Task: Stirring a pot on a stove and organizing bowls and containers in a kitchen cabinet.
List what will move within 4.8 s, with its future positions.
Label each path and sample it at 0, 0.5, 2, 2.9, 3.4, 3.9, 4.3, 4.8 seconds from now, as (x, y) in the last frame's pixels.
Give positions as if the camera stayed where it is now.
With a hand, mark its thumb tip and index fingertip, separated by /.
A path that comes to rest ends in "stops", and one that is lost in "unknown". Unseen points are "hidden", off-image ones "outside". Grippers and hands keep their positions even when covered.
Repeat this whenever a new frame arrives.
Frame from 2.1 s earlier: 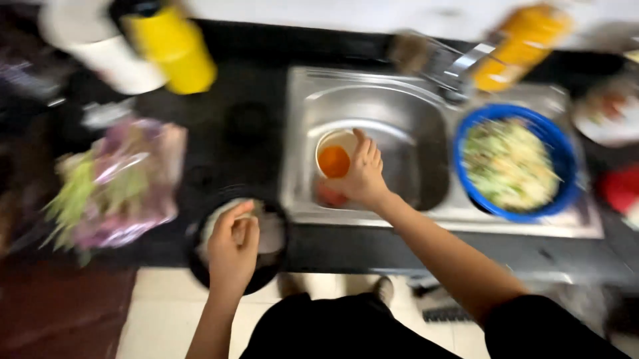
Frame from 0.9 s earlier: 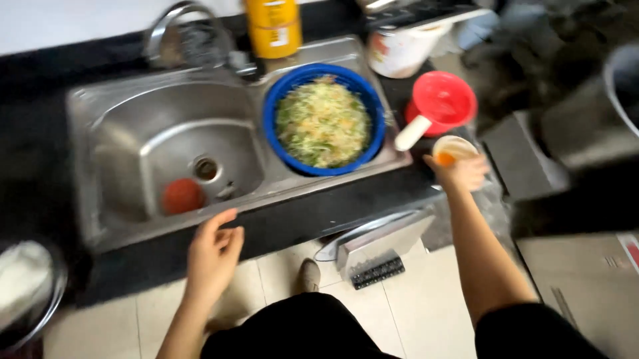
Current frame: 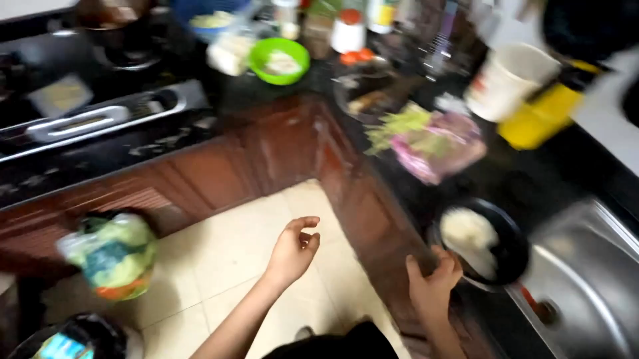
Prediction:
pair of wooden chopsticks: hidden (118, 39) (117, 17) (85, 15) (81, 11) outside (114, 1) (92, 16)
left hand: (316, 237)/(316, 221) (209, 191)/(205, 182) (92, 73)/(92, 74) (91, 73)/(93, 74) (91, 72)/(93, 74) (91, 73)/(93, 75) (90, 70)/(93, 72) (85, 71)/(88, 73)
right hand: (410, 259)/(438, 248) (306, 179)/(317, 168) (141, 21)/(137, 23) (107, 25)/(101, 25) (107, 19)/(102, 21) outside outside (115, 13)/(111, 11)

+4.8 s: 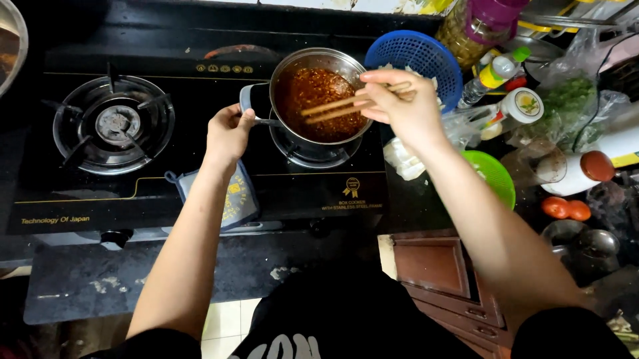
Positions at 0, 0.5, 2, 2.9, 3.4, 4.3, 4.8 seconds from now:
pair of wooden chopsticks: (351, 103) (346, 108) (377, 108) (367, 119) (384, 107) (356, 129) (366, 120)
right hand: (369, 86)/(361, 77) (365, 98)/(357, 88) (397, 106)/(388, 101) (412, 130)/(416, 121) (416, 119)/(415, 114) (398, 131)/(400, 126) (417, 128)/(421, 122)

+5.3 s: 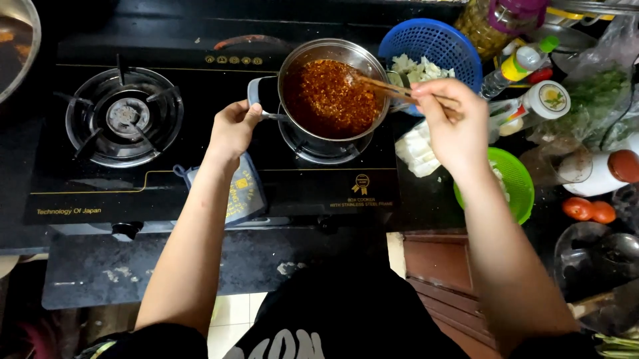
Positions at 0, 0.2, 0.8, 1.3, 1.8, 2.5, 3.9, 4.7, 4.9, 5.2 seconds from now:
pair of wooden chopsticks: (398, 93) (407, 103) (367, 113) (383, 103) (333, 128) (396, 92) (367, 82) (358, 84) (353, 97) (374, 64)
right hand: (422, 95)/(419, 91) (427, 89)/(417, 87) (402, 106)/(400, 101) (428, 108)/(430, 104) (349, 147)/(340, 146) (406, 101)/(404, 91) (374, 74)/(363, 67) (373, 91)/(360, 84) (363, 93)/(350, 84) (395, 44)/(385, 38)

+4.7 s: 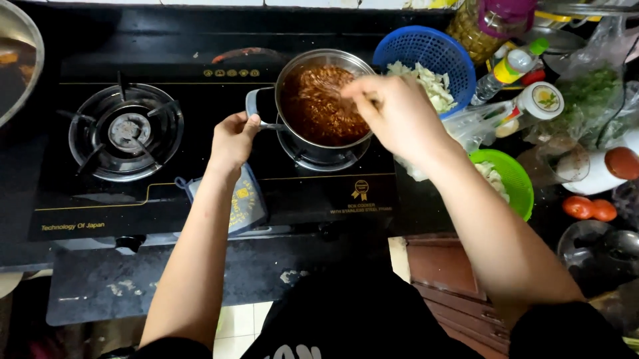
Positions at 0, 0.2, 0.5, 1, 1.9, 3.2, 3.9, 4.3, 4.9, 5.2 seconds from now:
pair of wooden chopsticks: (342, 94) (339, 107) (355, 73) (376, 65) (383, 72) (384, 106) (350, 101) (324, 114) (322, 114) (342, 111)
right hand: (357, 99)/(344, 93) (347, 101)/(334, 94) (374, 53)/(364, 48) (396, 47)/(396, 41) (391, 65)/(399, 58) (396, 95)/(397, 92) (364, 105)/(360, 103) (338, 130)/(332, 139) (333, 150)/(325, 156) (343, 144)/(334, 147)

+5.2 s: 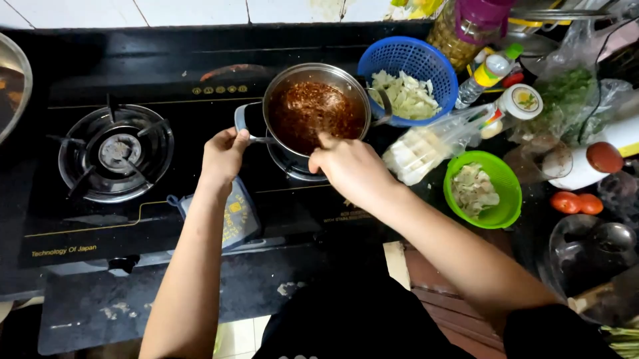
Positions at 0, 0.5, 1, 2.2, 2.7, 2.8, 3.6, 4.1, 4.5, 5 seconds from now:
pair of wooden chopsticks: (324, 134) (324, 130) (329, 134) (317, 134) (325, 140) (334, 140) (325, 144) (376, 81) (358, 126) (353, 131)
right hand: (327, 164)/(318, 168) (330, 162)/(317, 165) (334, 164)/(320, 166) (322, 158)/(311, 167) (324, 165)/(313, 170) (331, 167)/(318, 170) (320, 170)/(312, 178) (385, 68)/(386, 61) (369, 108)/(359, 111) (384, 121)/(383, 110)

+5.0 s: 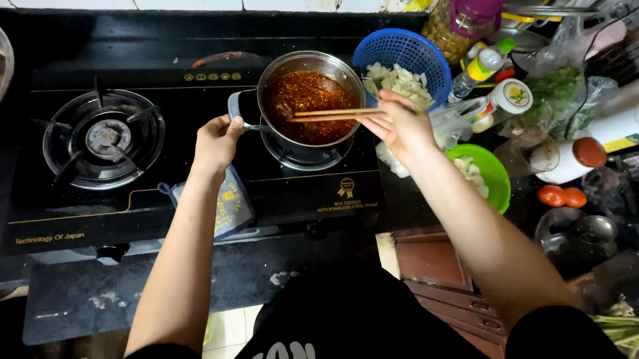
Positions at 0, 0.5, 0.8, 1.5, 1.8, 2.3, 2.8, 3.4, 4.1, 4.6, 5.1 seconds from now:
pair of wooden chopsticks: (349, 115) (361, 105) (356, 128) (324, 129) (364, 119) (352, 126) (360, 129) (322, 137) (304, 140) (309, 147) (346, 83)
left hand: (241, 118)/(243, 119) (240, 121)/(243, 122) (238, 124)/(240, 124) (238, 127)/(240, 128) (236, 128)/(239, 129) (236, 129)/(238, 129) (237, 130)/(240, 132) (242, 129)/(245, 129) stops
right hand: (381, 104)/(379, 93) (405, 100)/(406, 95) (390, 115)/(388, 109) (335, 159)/(322, 159) (379, 141)/(373, 139) (388, 125)/(388, 119) (407, 134)/(407, 127) (338, 149)/(332, 139) (314, 160)/(302, 151) (309, 164)/(296, 152) (358, 77)/(348, 66)

